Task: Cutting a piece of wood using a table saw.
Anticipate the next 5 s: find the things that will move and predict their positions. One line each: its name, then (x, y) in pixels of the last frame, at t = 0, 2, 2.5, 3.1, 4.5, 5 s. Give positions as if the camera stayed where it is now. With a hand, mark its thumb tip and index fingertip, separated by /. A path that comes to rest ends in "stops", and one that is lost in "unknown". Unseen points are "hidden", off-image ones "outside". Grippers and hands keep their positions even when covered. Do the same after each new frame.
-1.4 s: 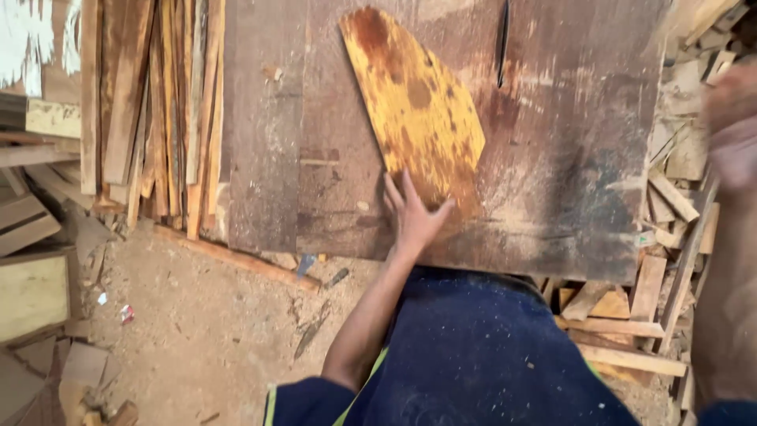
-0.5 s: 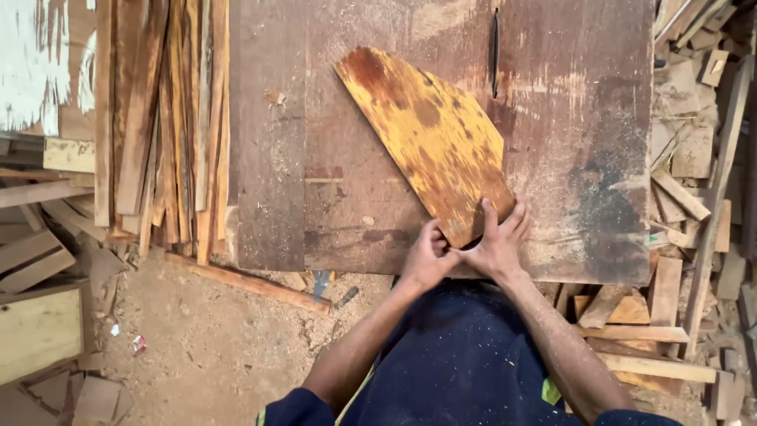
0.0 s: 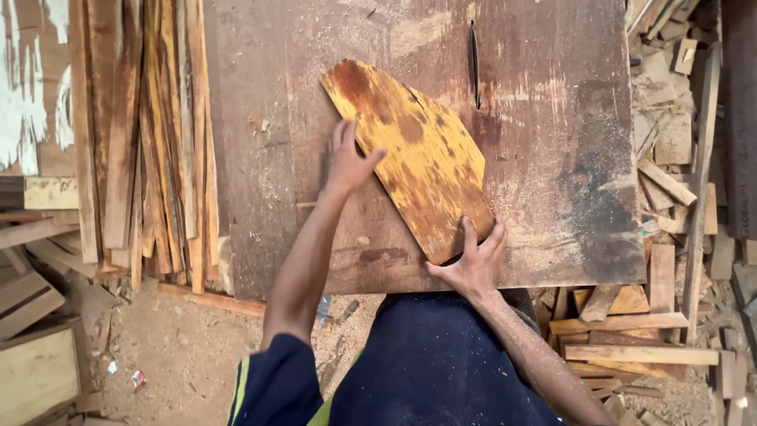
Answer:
yellow mottled wooden board: (416, 160) (440, 95) (443, 86) (437, 83) (437, 85) (456, 178)
left hand: (384, 152)/(354, 119) (406, 43)/(384, 9) (404, 34)/outside (405, 34)/outside (388, 44)/(338, 2) (375, 189)/(326, 145)
right hand: (430, 267)/(467, 217) (425, 204)/(471, 152) (424, 201)/(473, 150) (424, 203)/(474, 157) (465, 198)/(497, 136) (536, 262)/(534, 201)

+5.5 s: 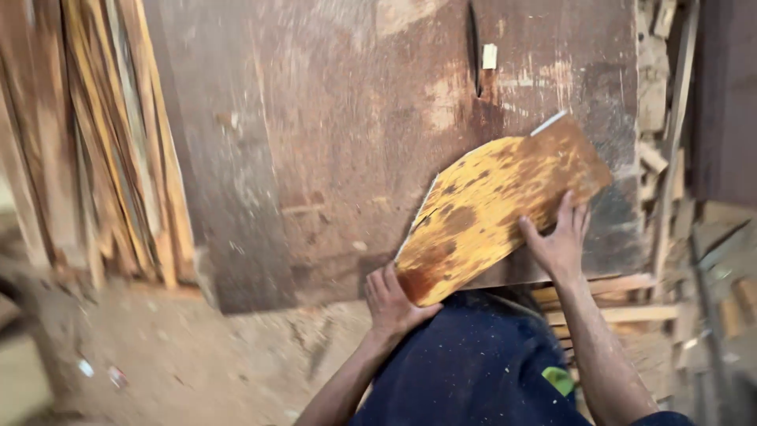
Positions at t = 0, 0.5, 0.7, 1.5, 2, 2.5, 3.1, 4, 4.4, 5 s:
yellow mottled wooden board: (497, 201) (505, 164) (508, 149) (490, 108) (487, 100) (512, 148) (521, 151) (516, 132) (501, 153) (492, 126)
left hand: (437, 305)/(392, 263) (545, 298)/(471, 265) (553, 279)/(489, 245) (558, 234)/(496, 207) (557, 224)/(496, 199) (562, 277)/(510, 246) (515, 265)/(505, 247) (496, 296)/(465, 271) (578, 295)/(499, 239) (565, 267)/(492, 208)
right hand: (523, 222)/(573, 192) (521, 154)/(553, 106) (526, 135)/(555, 91) (507, 92)/(527, 42) (503, 84)/(525, 31) (527, 137)/(550, 88) (546, 249)/(533, 178) (504, 226)/(517, 165) (507, 223)/(530, 170) (500, 195)/(523, 142)

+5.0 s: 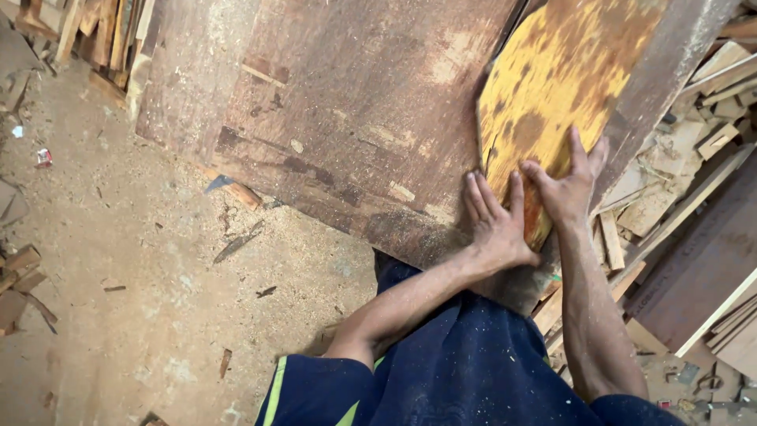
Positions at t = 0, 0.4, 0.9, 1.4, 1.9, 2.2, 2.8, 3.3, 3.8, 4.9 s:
yellow mottled wooden board: (558, 95) (560, 103) (559, 82) (560, 84) (572, 60) (567, 55) (554, 105) (552, 120) (568, 99) (559, 93)
left hand: (539, 261)/(511, 174) (533, 256)/(505, 192) (521, 226)/(506, 161) (509, 225)/(487, 179) (516, 201)/(493, 172) (516, 197)/(492, 165) (484, 245)/(469, 217) (477, 253)/(460, 232) (475, 228)/(466, 199) (485, 224)/(457, 206)
right hand: (522, 169)/(572, 130) (518, 179)/(569, 143) (518, 149)/(572, 118) (513, 153)/(569, 127) (525, 128)/(582, 104) (524, 123)/(577, 98) (499, 178)/(554, 153) (491, 186)/(548, 164) (501, 155)/(563, 139) (503, 149)/(557, 132)

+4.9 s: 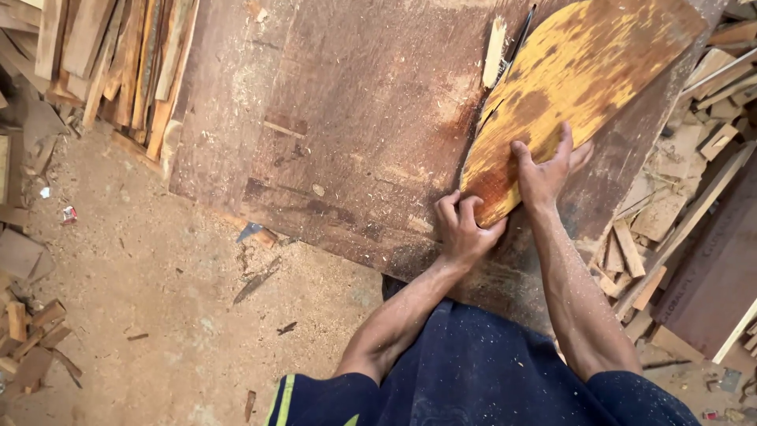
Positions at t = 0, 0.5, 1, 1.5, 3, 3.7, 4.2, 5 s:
yellow mottled wooden board: (565, 85) (566, 77) (572, 72) (569, 71) (573, 55) (564, 85) (535, 126) (536, 121)
left hand: (504, 217)/(477, 201) (505, 211)/(479, 200) (509, 208)/(482, 197) (508, 204)/(484, 196) (514, 190)/(491, 193) (503, 229)/(481, 227) (472, 171)/(453, 171) (468, 138)/(452, 134)
right hand: (515, 143)/(565, 123) (519, 141)/(568, 121) (521, 135)/(572, 113) (526, 132)/(576, 111) (533, 117)/(583, 96) (525, 153)/(571, 134) (499, 203)/(536, 184) (496, 197)/(531, 181)

